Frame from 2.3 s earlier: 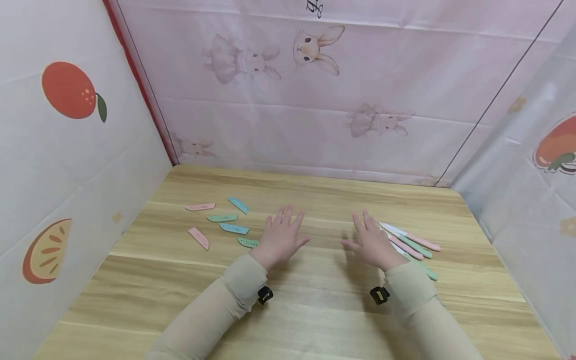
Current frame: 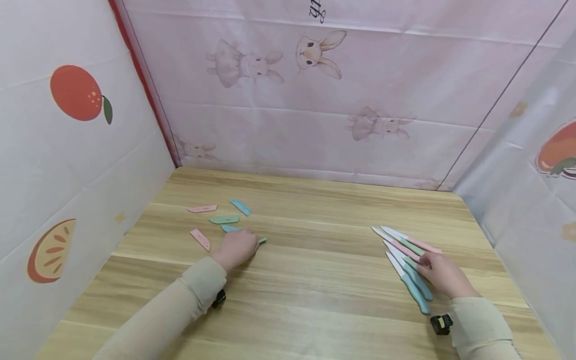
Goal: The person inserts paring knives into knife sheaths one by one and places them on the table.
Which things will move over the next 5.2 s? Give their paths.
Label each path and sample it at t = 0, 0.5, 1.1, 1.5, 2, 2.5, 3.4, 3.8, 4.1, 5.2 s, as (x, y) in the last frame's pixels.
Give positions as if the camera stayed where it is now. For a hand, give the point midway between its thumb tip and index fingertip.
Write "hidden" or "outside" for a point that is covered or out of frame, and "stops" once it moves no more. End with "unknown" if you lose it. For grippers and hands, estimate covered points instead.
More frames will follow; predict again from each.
green knife sheath: (257, 243) (265, 235) (276, 228) (278, 223) (293, 229) (308, 232) (309, 232) (307, 231) (306, 231) (304, 227)
green-handled paring knife: (409, 261) (409, 259) (409, 252) (402, 235) (386, 228) (362, 229) (356, 232) (352, 233) (351, 232) (345, 229)
left hand: (251, 245) (257, 240) (273, 232) (278, 226) (295, 227) (308, 230) (310, 230) (309, 229) (309, 229) (308, 225)
right hand: (412, 265) (412, 269) (409, 257) (409, 234) (400, 221) (376, 221) (367, 225) (363, 226) (361, 225) (355, 223)

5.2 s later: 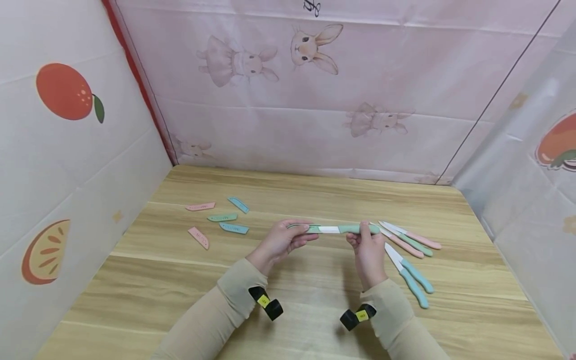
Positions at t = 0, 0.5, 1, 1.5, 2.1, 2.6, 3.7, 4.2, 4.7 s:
green-handled paring knife: (345, 229) (343, 230) (341, 230) (339, 231) (339, 232) (338, 232) (335, 235) (334, 236) (331, 237)
left hand: (307, 225) (307, 225) (307, 226) (308, 227) (309, 227) (310, 228) (313, 230) (314, 231) (305, 238)
right hand: (355, 222) (354, 223) (352, 224) (351, 225) (350, 225) (350, 227) (345, 230) (345, 231) (341, 229)

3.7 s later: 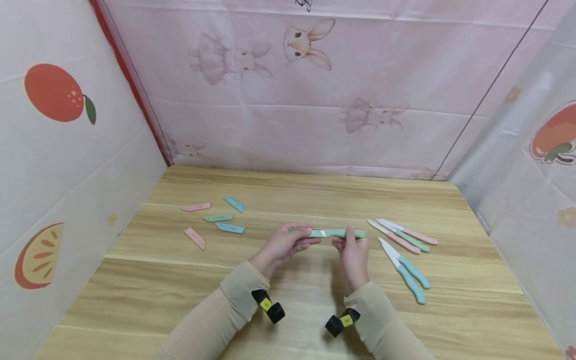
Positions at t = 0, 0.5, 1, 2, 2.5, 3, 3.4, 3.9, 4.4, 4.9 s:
green knife sheath: (305, 232) (306, 234) (305, 236) (305, 215) (303, 216) stops
green-handled paring knife: (331, 233) (330, 235) (327, 235) (321, 217) stops
left hand: (309, 228) (310, 229) (300, 237) (295, 213) (293, 213) (289, 211) (254, 209) (212, 225) (209, 230) (208, 233)
right hand: (341, 228) (341, 229) (337, 227) (331, 219) (328, 219) (329, 219) (338, 217) (370, 224) (399, 234) (413, 245)

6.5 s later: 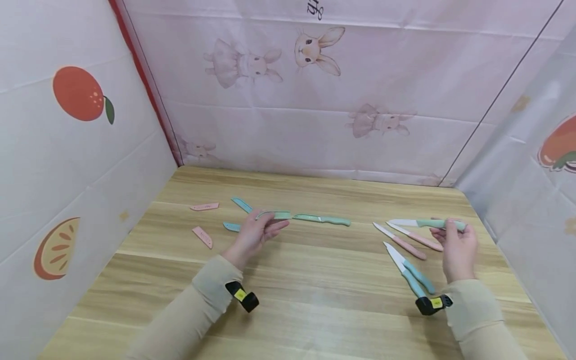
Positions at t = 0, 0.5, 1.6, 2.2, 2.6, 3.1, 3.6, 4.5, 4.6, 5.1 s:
green knife sheath: (275, 215) (303, 228) (307, 231) (308, 231) (307, 232) (308, 232) (309, 232) stops
green-handled paring knife: (425, 223) (379, 225) (356, 231) (353, 232) (348, 233) (345, 233) (343, 233) (341, 235) stops
left hand: (271, 213) (301, 224) (309, 226) (310, 226) (309, 226) (310, 226) stops
right hand: (441, 219) (393, 217) (369, 224) (366, 227) (361, 229) (358, 227) (357, 226) (355, 228) stops

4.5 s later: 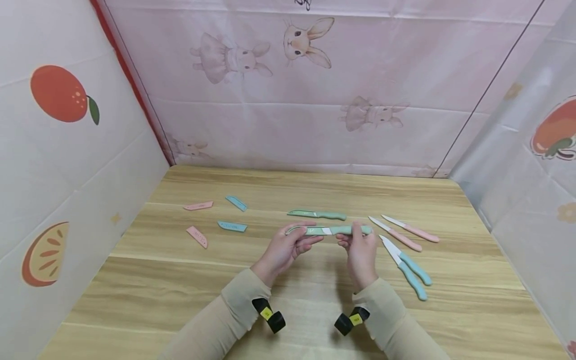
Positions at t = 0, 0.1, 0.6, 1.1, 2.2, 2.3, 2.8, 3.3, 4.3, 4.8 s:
green knife sheath: (305, 231) (305, 231) (305, 232) (306, 232) (300, 225) (299, 224) stops
green-handled paring knife: (336, 230) (335, 230) (333, 231) (332, 232) (320, 225) stops
left hand: (307, 225) (307, 225) (308, 225) (309, 226) (285, 221) (285, 222) (286, 222) (285, 220) (228, 228) (226, 228)
right hand: (349, 223) (349, 223) (347, 223) (346, 225) (340, 225) (339, 227) (338, 226) (338, 226) (366, 217) (396, 232)

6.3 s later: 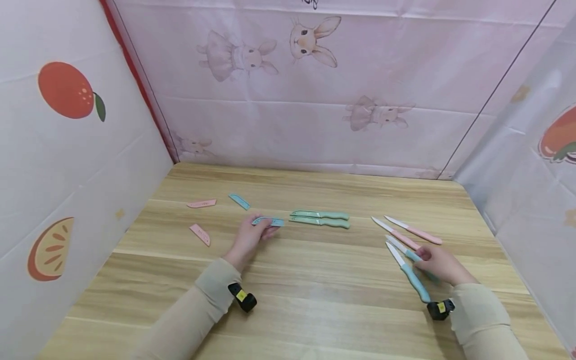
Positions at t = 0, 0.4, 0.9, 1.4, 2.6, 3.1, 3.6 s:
blue knife sheath: (268, 222) (282, 226) (299, 225) (305, 226) stops
blue-handled paring knife: (409, 253) (400, 234) (376, 220) (363, 221) (351, 226) (347, 227) (344, 227)
left hand: (266, 220) (282, 220) (298, 219) (305, 219) stops
right hand: (409, 259) (405, 230) (390, 217) (376, 214) (361, 220) (357, 223) (356, 225)

